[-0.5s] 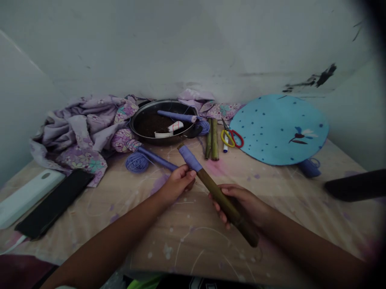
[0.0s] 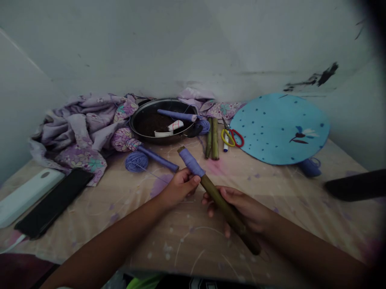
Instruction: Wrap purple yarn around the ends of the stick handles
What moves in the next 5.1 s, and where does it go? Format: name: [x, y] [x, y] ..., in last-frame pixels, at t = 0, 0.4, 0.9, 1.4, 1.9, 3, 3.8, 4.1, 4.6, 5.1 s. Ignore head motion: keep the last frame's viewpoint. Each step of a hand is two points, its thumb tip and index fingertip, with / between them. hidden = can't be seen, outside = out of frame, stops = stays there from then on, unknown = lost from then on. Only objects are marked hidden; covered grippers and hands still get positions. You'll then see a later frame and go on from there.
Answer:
green bamboo stick with purple yarn-wrapped end: [216, 197] [216, 203] [218, 199] [220, 203] [222, 208] [222, 203] [219, 203] stops
left hand: [201, 177]/[202, 178] [203, 180]/[203, 181] [204, 180]/[202, 181] [205, 182]/[205, 181] [208, 187]/[207, 184] [206, 185]/[206, 184] [206, 183]/[205, 184] [208, 186]/[205, 184] stops
right hand: [218, 190]/[208, 196] [215, 206]/[212, 198] [217, 197]/[212, 193] [221, 192]/[211, 197] [218, 194]/[208, 200] [218, 190]/[212, 201] [217, 190]/[211, 197] [216, 197]/[211, 197] [218, 189]/[207, 199] [217, 191]/[207, 199]

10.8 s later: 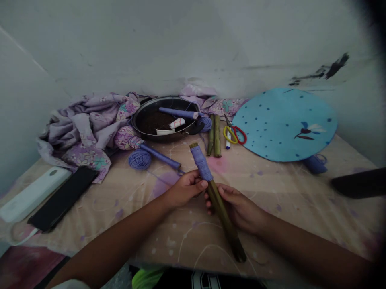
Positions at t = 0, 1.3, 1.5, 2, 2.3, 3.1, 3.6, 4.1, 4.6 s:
left hand: [210, 184]/[210, 183] [215, 188]/[219, 188] [216, 190]/[217, 189] [210, 181]/[211, 181] [209, 179]/[211, 180] [212, 183]/[211, 183] [210, 179]/[211, 183] stops

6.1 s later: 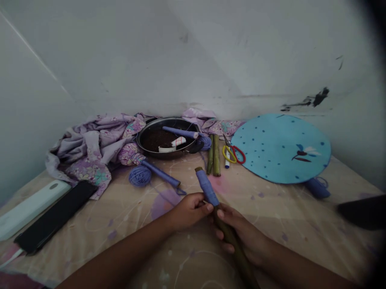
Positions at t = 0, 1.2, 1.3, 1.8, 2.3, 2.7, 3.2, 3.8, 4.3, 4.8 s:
green bamboo stick with purple yarn-wrapped end: [224, 224] [218, 223] [222, 223] [222, 223] [219, 223] [222, 224] [218, 224] stops
left hand: [216, 207]/[217, 211] [212, 205]/[213, 208] [212, 206]/[213, 206] [211, 206]/[214, 209] [210, 208]/[212, 214] [211, 210]/[214, 214] [210, 206]/[210, 205] [209, 205]/[208, 205] [210, 203]/[208, 202] [208, 203]/[206, 199]

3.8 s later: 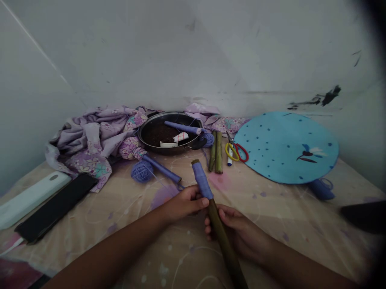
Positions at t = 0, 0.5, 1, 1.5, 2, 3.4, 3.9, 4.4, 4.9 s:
green bamboo stick with purple yarn-wrapped end: [217, 221] [219, 223] [220, 220] [218, 220] [219, 221] [218, 220] [223, 223] [227, 224] [220, 224]
left hand: [211, 203]/[210, 202] [212, 201]/[210, 199] [209, 201]/[208, 196] [209, 204]/[206, 196] [210, 203]/[205, 203] [209, 195]/[209, 198] [213, 200]/[212, 203] [219, 210]/[216, 208] [212, 199]/[211, 202]
right hand: [218, 211]/[208, 213] [219, 209]/[209, 207] [219, 209]/[209, 206] [217, 211]/[208, 211] [221, 217]/[210, 210] [217, 209]/[210, 209] [221, 208]/[212, 214] [217, 202]/[215, 223] [218, 206]/[209, 208]

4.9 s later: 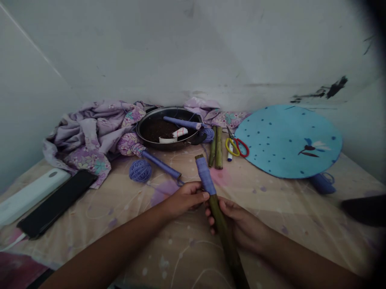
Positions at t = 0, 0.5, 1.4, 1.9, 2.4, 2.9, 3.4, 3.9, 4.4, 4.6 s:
left hand: [212, 195]/[211, 197] [214, 196]/[212, 199] [206, 195]/[210, 189] [211, 197]/[209, 196] [212, 195]/[208, 196] [210, 198]/[208, 197] [210, 203]/[212, 199] [214, 199]/[211, 199] stops

